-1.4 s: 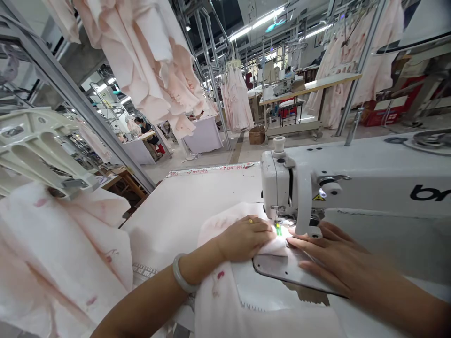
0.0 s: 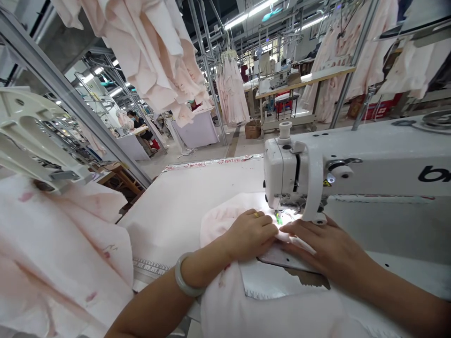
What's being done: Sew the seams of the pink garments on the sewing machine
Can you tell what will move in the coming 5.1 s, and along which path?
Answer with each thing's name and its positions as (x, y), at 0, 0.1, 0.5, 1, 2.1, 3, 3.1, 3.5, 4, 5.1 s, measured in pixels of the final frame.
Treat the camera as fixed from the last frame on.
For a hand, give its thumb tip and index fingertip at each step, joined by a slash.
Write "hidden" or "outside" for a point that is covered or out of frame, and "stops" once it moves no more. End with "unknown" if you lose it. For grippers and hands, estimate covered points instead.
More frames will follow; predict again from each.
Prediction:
pink ruffled garment piece: (225, 280) (225, 279) (225, 274) (226, 273) (227, 266) (237, 274) (237, 274) (239, 276) (245, 292) (244, 274)
left hand: (276, 234)/(270, 236) (277, 235)/(274, 236) (272, 243)/(283, 247) (269, 229)/(276, 226) (256, 218)/(271, 218) (279, 249)/(273, 233) (282, 254)/(277, 230) (277, 234)/(272, 240) (274, 243)/(277, 242) (269, 237)/(280, 229)
right hand: (288, 238)/(285, 236) (291, 237)/(287, 240) (295, 247)/(286, 251) (291, 245)/(282, 232) (294, 257)/(284, 251) (297, 267)/(284, 242) (296, 265)/(282, 252) (300, 290)/(299, 293) (292, 257)/(279, 245) (291, 246)/(277, 233)

